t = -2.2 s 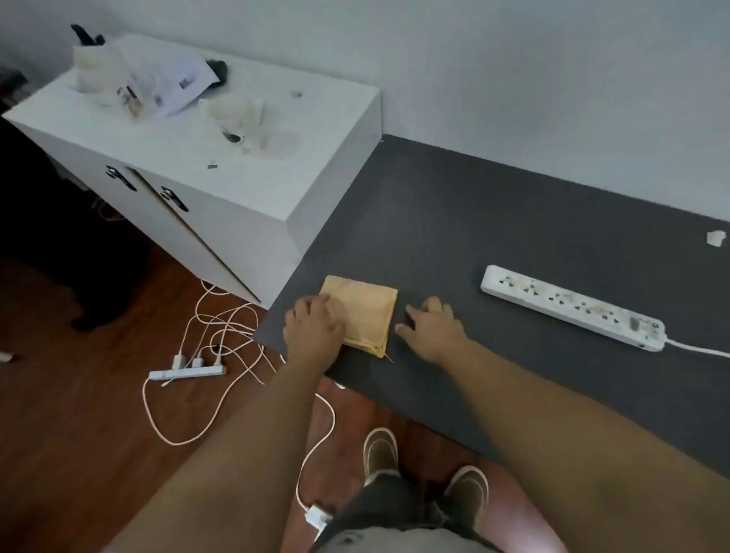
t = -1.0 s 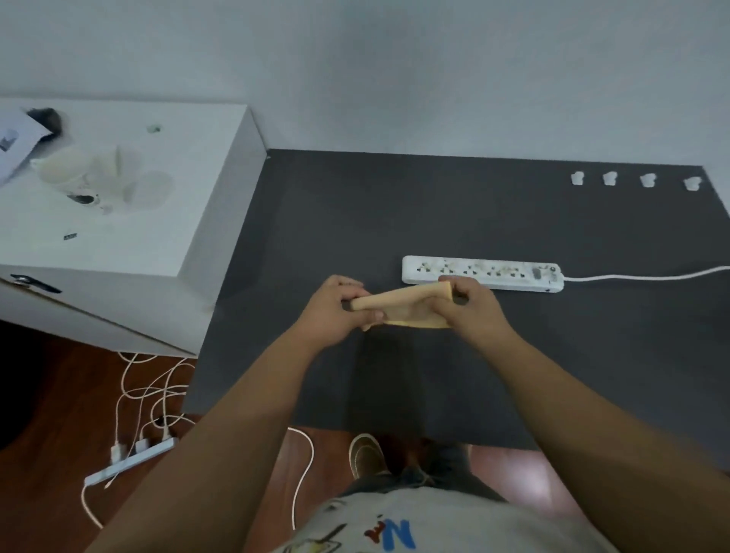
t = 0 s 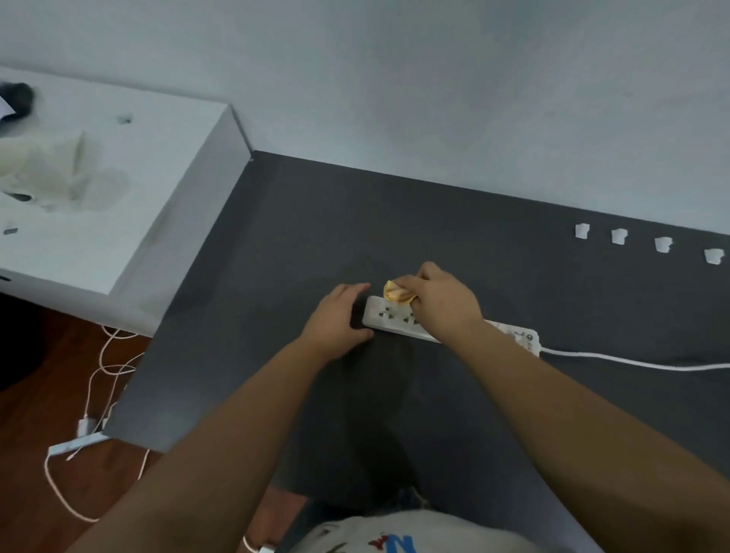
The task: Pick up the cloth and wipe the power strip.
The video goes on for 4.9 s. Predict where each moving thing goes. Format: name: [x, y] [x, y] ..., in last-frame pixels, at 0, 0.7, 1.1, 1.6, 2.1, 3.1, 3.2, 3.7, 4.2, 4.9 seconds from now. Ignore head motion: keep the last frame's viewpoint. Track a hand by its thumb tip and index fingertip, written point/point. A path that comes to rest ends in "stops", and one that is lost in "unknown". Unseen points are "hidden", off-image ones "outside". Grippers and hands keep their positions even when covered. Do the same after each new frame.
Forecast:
yellow cloth: [398, 293] [386, 344] [404, 313] [435, 312] [426, 314] [423, 321] [437, 306] [402, 304] [417, 322] [446, 332]
left hand: [372, 334]/[366, 284] [370, 328]/[374, 290] [369, 328]/[374, 291] [369, 328]/[374, 290] [369, 328]/[374, 290] [368, 328]/[374, 290] [369, 329]/[374, 290] [369, 329]/[374, 290] [368, 330]/[374, 291] [410, 328]/[423, 300]
right hand: [415, 296]/[394, 279] [409, 347]/[386, 331] [420, 331]/[407, 304] [455, 330]/[439, 301] [444, 330]/[429, 300] [438, 337]/[425, 306] [450, 322]/[439, 294] [424, 311]/[402, 289] [440, 330]/[416, 309] [464, 348]/[447, 319]

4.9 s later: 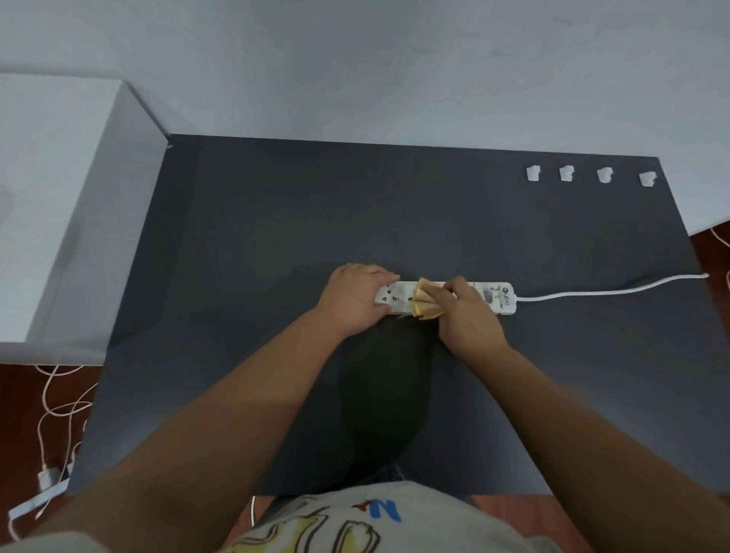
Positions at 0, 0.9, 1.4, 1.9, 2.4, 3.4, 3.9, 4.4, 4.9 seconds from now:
yellow cloth: [427, 300] [427, 306] [419, 317] [477, 285] [483, 289] [508, 293] [501, 294] [512, 294] [517, 295]
left hand: [391, 303]/[398, 272] [388, 306]/[394, 279] [388, 306]/[394, 279] [421, 307]/[427, 275] stops
right hand: [448, 312]/[426, 286] [446, 319]/[426, 289] [436, 328]/[417, 302] [498, 299]/[481, 269] [505, 308]/[487, 274] [530, 308]/[513, 276] [524, 306]/[503, 277] [532, 306]/[513, 275] [534, 309]/[523, 278]

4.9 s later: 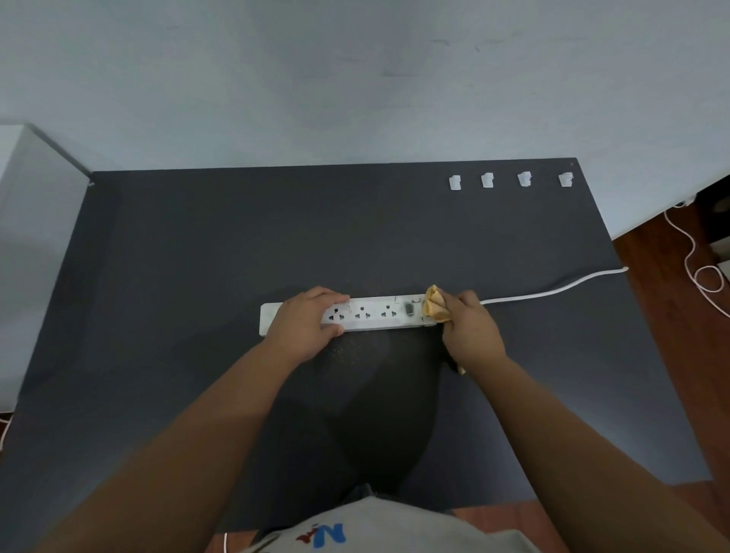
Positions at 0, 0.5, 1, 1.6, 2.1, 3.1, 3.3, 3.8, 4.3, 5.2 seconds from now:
yellow cloth: [436, 304] [405, 315] [393, 333] [383, 346] [359, 364] [282, 358] [307, 316] [272, 320] [346, 333] [449, 313]
left hand: [341, 327]/[347, 296] [341, 328]/[347, 296] [341, 329]/[347, 296] [340, 328]/[345, 295] [305, 344]/[308, 293] [256, 346]/[263, 302] [257, 344]/[263, 301] [259, 347]/[262, 302] [278, 331]/[290, 300] [434, 314]/[436, 290]
right hand: [453, 317]/[441, 287] [425, 332]/[405, 303] [410, 341]/[388, 311] [404, 352]/[381, 324] [382, 364]/[354, 341] [309, 358]/[281, 336] [332, 326]/[308, 300] [289, 322]/[267, 299] [367, 345]/[342, 318] [468, 321]/[448, 301]

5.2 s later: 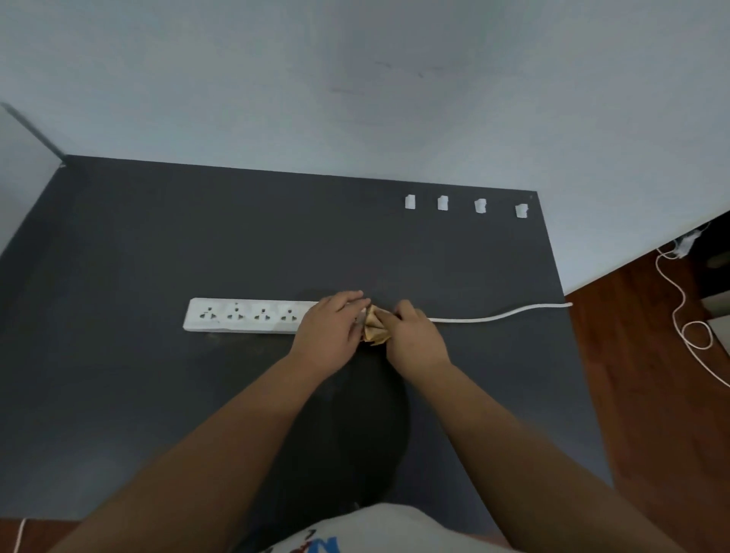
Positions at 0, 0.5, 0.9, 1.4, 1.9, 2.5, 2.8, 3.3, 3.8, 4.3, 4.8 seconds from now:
yellow cloth: [376, 325] [388, 324] [507, 312] [532, 310] [461, 312] [517, 312] [430, 313] [498, 315] [463, 311] [397, 341] [397, 319]
left hand: [358, 324]/[365, 300] [362, 327]/[372, 313] [359, 327]/[373, 313] [358, 327]/[373, 313] [358, 325]/[373, 312] [360, 325]/[372, 310] [360, 324]/[372, 309] [359, 326]/[363, 308] [360, 325]/[365, 313] [339, 311]/[340, 294] [407, 357]/[377, 305]
right hand: [393, 336]/[379, 313] [407, 336]/[395, 306] [524, 330]/[519, 306] [549, 334]/[540, 306] [479, 331]/[474, 301] [535, 330]/[530, 302] [447, 330]/[442, 300] [518, 336]/[504, 310] [481, 332]/[475, 304] [391, 325]/[388, 321] [431, 295]/[386, 298]

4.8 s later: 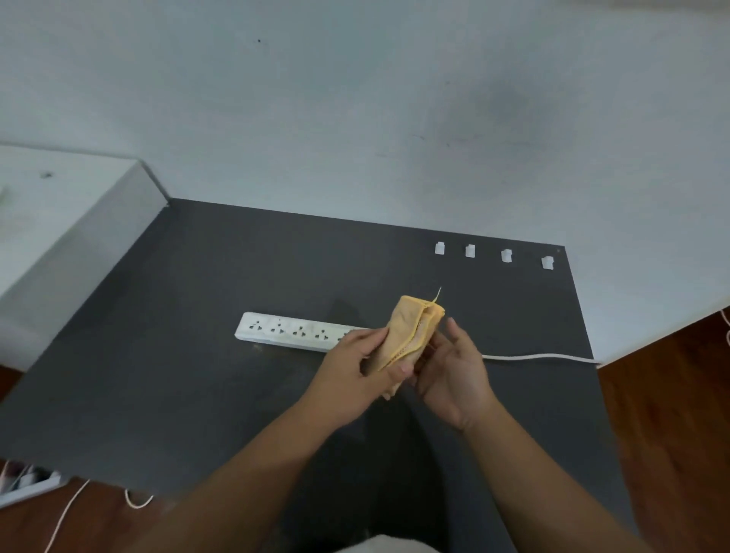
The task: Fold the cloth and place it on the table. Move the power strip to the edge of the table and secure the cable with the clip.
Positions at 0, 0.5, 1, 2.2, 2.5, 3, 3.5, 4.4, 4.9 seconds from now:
yellow cloth: [408, 337] [342, 351] [226, 376] [86, 388] stops
left hand: [412, 367]/[392, 324] [327, 361]/[336, 336] [194, 371]/[218, 367] [51, 380]/[50, 367] [95, 402]/[107, 369] [109, 414]/[108, 370] [102, 402]/[101, 360] [139, 383]/[134, 338] [261, 347]/[269, 308]
right hand: [441, 320]/[402, 321] [359, 330]/[342, 332] [233, 351]/[235, 344] [117, 374]/[139, 349] [106, 395]/[122, 363] [119, 404]/[127, 364] [123, 403]/[129, 364] [243, 365]/[260, 327] [406, 361]/[412, 341]

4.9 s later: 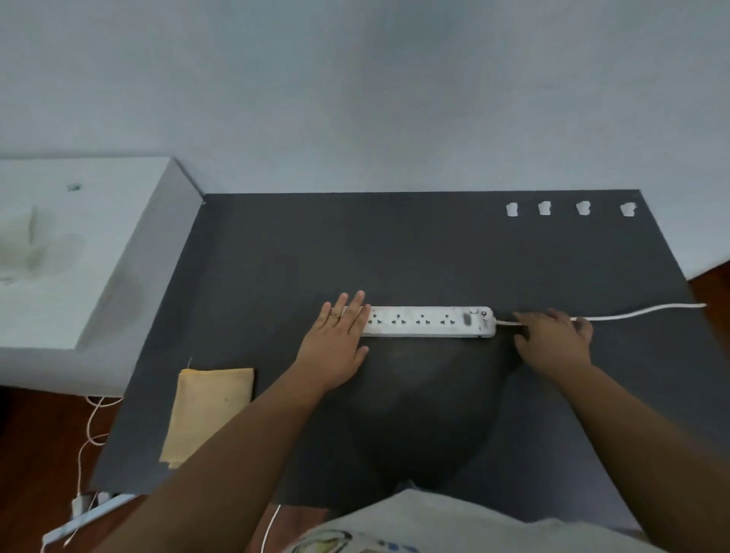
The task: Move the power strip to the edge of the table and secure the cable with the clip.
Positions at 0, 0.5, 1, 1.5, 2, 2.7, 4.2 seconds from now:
white six-socket power strip with cable: [413, 322] [417, 314] [405, 221] [392, 201] [390, 193] stops
left hand: [368, 342]/[366, 300] [373, 326]/[375, 291] [361, 231]/[365, 200] [354, 212]/[354, 188] [459, 226]/[456, 197] [517, 204]/[514, 200] [517, 205]/[511, 205]
right hand: [520, 334]/[516, 313] [554, 312]/[554, 311] [527, 233]/[529, 236] [496, 209]/[497, 211] [497, 208]/[498, 209] [555, 230]/[553, 234] [559, 203]/[562, 207]

